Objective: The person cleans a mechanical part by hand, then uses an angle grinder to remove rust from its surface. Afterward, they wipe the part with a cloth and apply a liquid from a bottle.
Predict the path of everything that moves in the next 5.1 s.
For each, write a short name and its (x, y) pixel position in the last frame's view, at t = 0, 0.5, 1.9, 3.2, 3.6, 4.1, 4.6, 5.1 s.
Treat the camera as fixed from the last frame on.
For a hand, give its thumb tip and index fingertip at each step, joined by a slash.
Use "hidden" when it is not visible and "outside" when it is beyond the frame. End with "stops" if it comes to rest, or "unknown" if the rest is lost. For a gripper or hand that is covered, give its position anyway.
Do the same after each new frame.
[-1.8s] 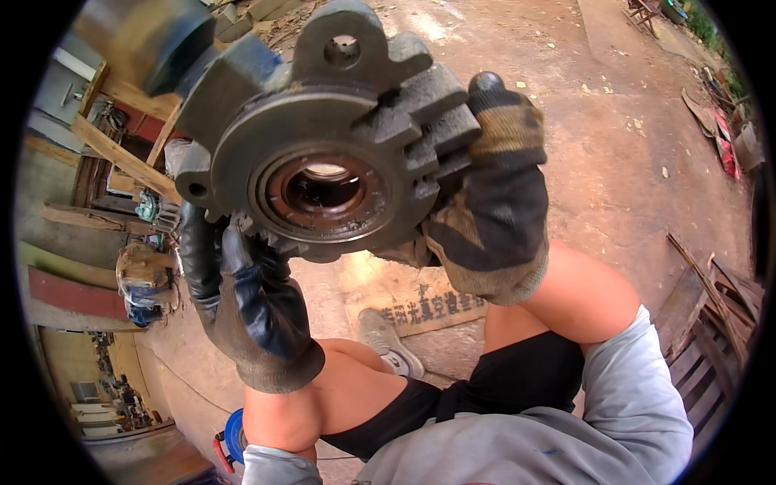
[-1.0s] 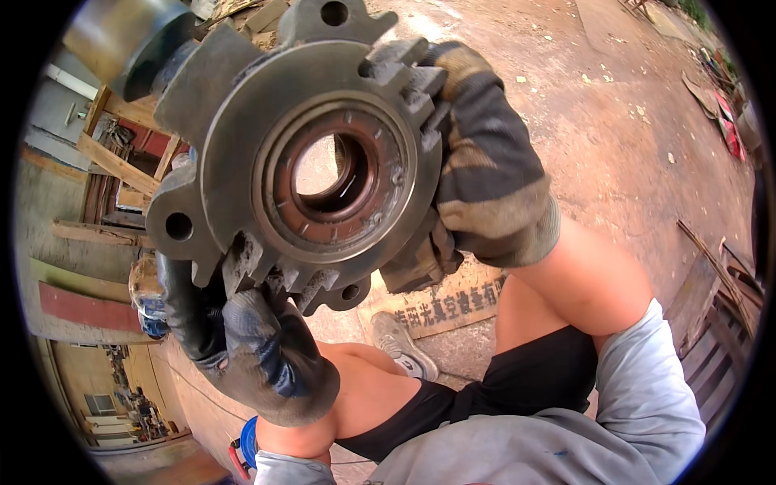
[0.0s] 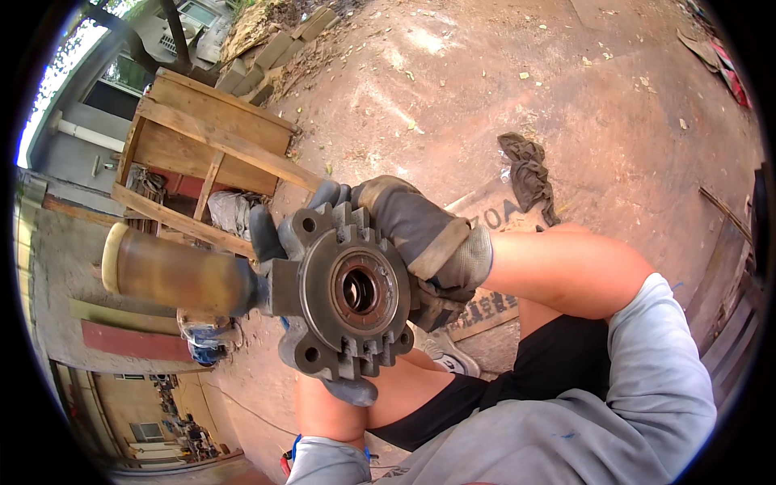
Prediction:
finned metal pump cover with oil cup: (330, 289) (308, 304) (303, 284) (309, 277) (304, 281) (300, 281) (315, 270) (334, 267)
brown and black striped rag: (418, 242) (412, 250) (387, 247) (408, 221) (412, 244) (411, 271) (416, 264) (410, 264)
left hand: (287, 268)/(270, 206) (271, 304)/(240, 249) (311, 312)/(306, 250) (284, 286)/(297, 212) (278, 268)/(286, 224) (282, 260)/(286, 217) (348, 277)/(315, 219) (370, 294)/(314, 225)
right hand: (352, 282)/(331, 248) (366, 288)/(349, 264) (368, 288)/(336, 251) (375, 264)/(347, 235) (369, 271)/(348, 254) (380, 298)/(353, 283) (400, 305)/(373, 285) (400, 296)/(399, 289)

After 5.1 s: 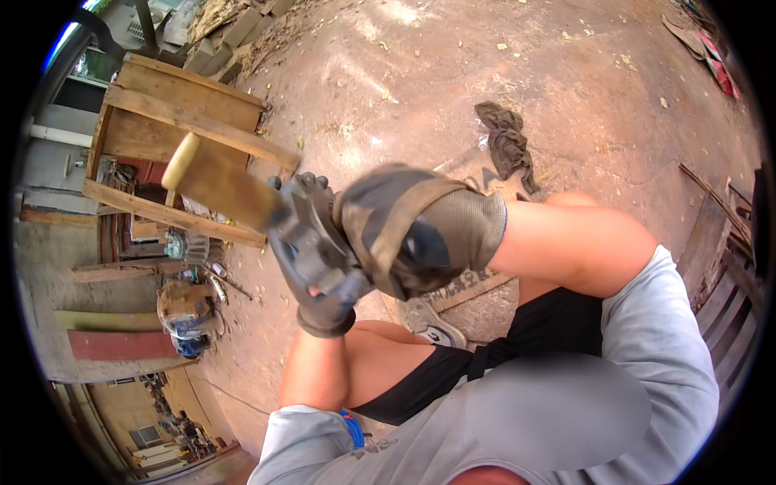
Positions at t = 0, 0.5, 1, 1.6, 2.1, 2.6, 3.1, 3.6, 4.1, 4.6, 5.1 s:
finned metal pump cover with oil cup: (315, 239) (287, 239) (294, 243) (297, 240) (296, 258) (298, 261) (264, 274) (247, 269) (231, 287) (226, 310) (246, 282)
brown and black striped rag: (398, 230) (394, 182) (377, 200) (425, 227) (416, 201) (455, 192) (466, 180) (467, 171) (462, 165) (466, 162) (471, 165)
left hand: (357, 266)/(291, 195) (269, 285)/(283, 230) (288, 266)/(302, 223) (282, 269)/(295, 209) (277, 254)/(269, 194) (277, 248)/(273, 194) (229, 265)/(246, 205) (202, 307)/(226, 225) (188, 349)/(197, 247) (182, 345)/(186, 234) (210, 282)/(218, 222)
right hand: (388, 266)/(388, 258) (358, 213)/(328, 193) (346, 218)/(343, 206) (377, 269)/(380, 269) (376, 240)/(352, 227) (399, 229)/(400, 219) (458, 200)/(458, 197) (468, 192)/(460, 181) (476, 185)/(465, 176) (479, 186)/(465, 174) (477, 182)/(471, 173)

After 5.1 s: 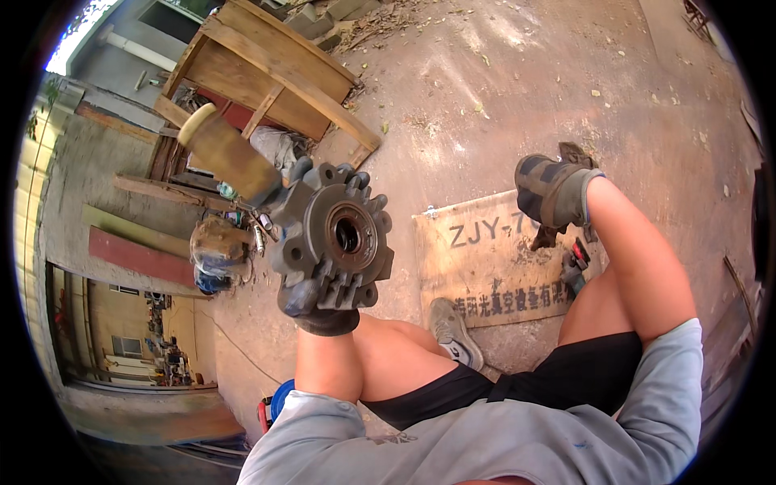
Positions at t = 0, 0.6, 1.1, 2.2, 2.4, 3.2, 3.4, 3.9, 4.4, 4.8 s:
finned metal pump cover with oil cup: (327, 230) (343, 179) (397, 177) (445, 211) (447, 210) (452, 225) stops
brown and black striped rag: (548, 196) (558, 196) (577, 148) (705, 227) (704, 227) (689, 332) (689, 279) (642, 255) stops
left hand: (291, 219)/(312, 167) (415, 184)/(323, 154) (436, 184)/(389, 170) (465, 215)/(439, 218) (466, 212)/(442, 220) (433, 223)/(430, 219) (456, 259)/(458, 257) (466, 278)/(469, 274) (459, 239)/(490, 244) (458, 257)/(474, 264)
right hand: (553, 214)/(549, 203) (562, 210)/(558, 199) (559, 140)/(557, 126) (718, 203)/(719, 178) (717, 198)/(714, 175) (705, 296)/(709, 291) (679, 270)/(684, 267) (685, 245)/(699, 252) (458, 279)/(465, 242) (558, 287)/(576, 264)

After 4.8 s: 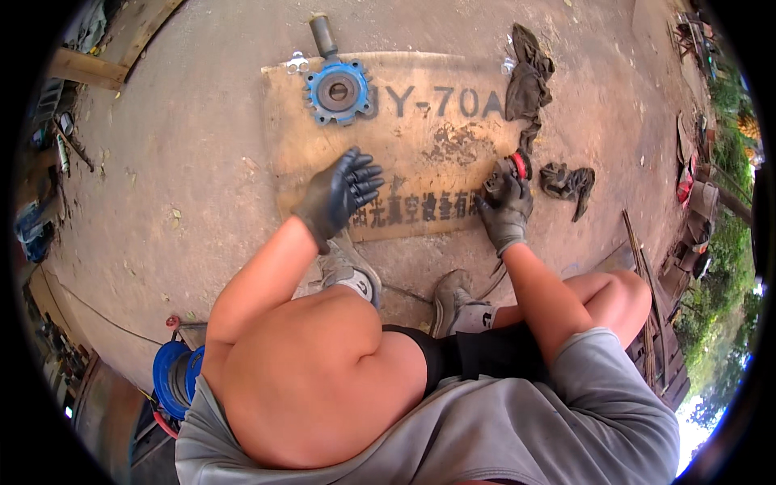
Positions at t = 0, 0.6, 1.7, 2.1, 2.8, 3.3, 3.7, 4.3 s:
green angle grinder with red wire brush: (503, 194) (507, 198) (486, 168) (453, 168) (500, 138) (437, 179) (406, 170) (381, 200)
left hand: (351, 149)/(372, 159) (367, 159)/(380, 168) (433, 194)/(411, 164) (417, 222)/(411, 185) (471, 160)/(464, 129) (449, 156)/(461, 175) (429, 150)/(428, 157) (396, 169)/(400, 177)
right hand: (479, 199)/(508, 179) (484, 202)/(522, 181) (467, 172)/(480, 153) (434, 185)/(461, 145) (490, 143)/(489, 129) (442, 175)/(446, 179) (411, 268)/(423, 213) (411, 283)/(408, 233)

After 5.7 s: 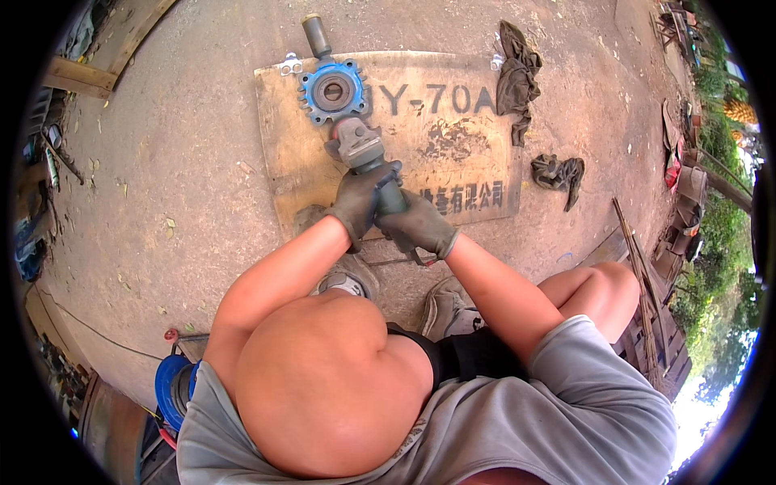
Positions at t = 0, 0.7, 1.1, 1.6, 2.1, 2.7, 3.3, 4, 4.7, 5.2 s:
green angle grinder with red wire brush: (376, 176) (372, 178) (384, 169) (400, 157) (406, 143) (410, 114) (410, 87) (420, 109) (417, 108) (414, 125)
left hand: (392, 164)/(391, 168) (389, 162)/(390, 168) (400, 157)/(401, 164) (415, 145)/(416, 153) (423, 130)/(422, 137) (425, 102)/(426, 108) (423, 68)/(427, 76) (433, 94)/(433, 101) (424, 90)/(431, 96) (425, 105)/(430, 113)
right hand: (378, 222)/(382, 210) (381, 221)/(384, 208) (391, 217)/(393, 206) (405, 205)/(405, 193) (413, 189)/(416, 178) (415, 162)/(419, 150) (427, 130)/(433, 119) (436, 155)/(437, 142) (435, 151)/(440, 140) (436, 170)/(438, 158)

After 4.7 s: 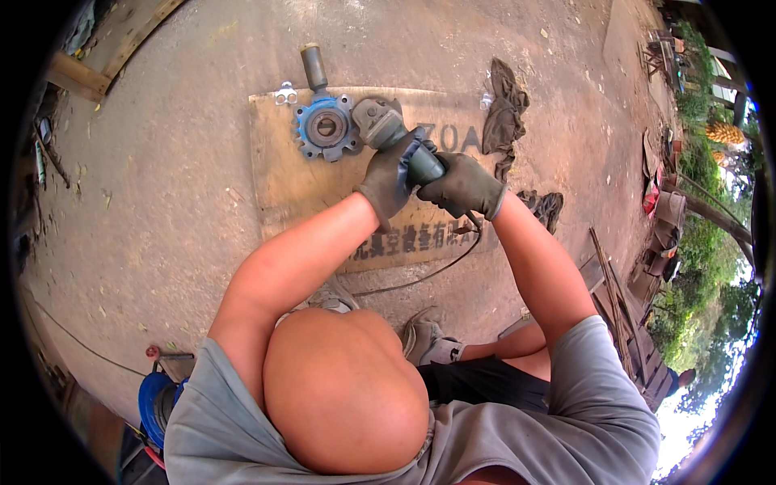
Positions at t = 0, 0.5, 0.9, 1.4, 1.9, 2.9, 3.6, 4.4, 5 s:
finned metal pump cover with oil cup: (325, 125) (325, 125) (325, 125) (334, 126) (323, 123) (336, 143) stops
green angle grinder with red wire brush: (406, 148) (403, 164) (402, 176) (465, 169) (471, 177) (402, 226) (397, 215) (410, 199) (416, 182)
left hand: (415, 130)/(421, 136) (415, 145)/(419, 152) (412, 157)/(418, 165) (342, 111)/(349, 90) (281, 95)/(286, 83) (416, 227)/(403, 232) (410, 204)/(410, 208) (420, 188)/(422, 192) (428, 170)/(428, 175)
right hand: (422, 192)/(426, 179) (422, 211)/(424, 197) (417, 222)/(421, 205) (457, 206)/(453, 200) (463, 210)/(458, 206) (408, 271)/(407, 253) (404, 260)/(408, 244) (415, 245)/(419, 231) (420, 228)/(424, 212)

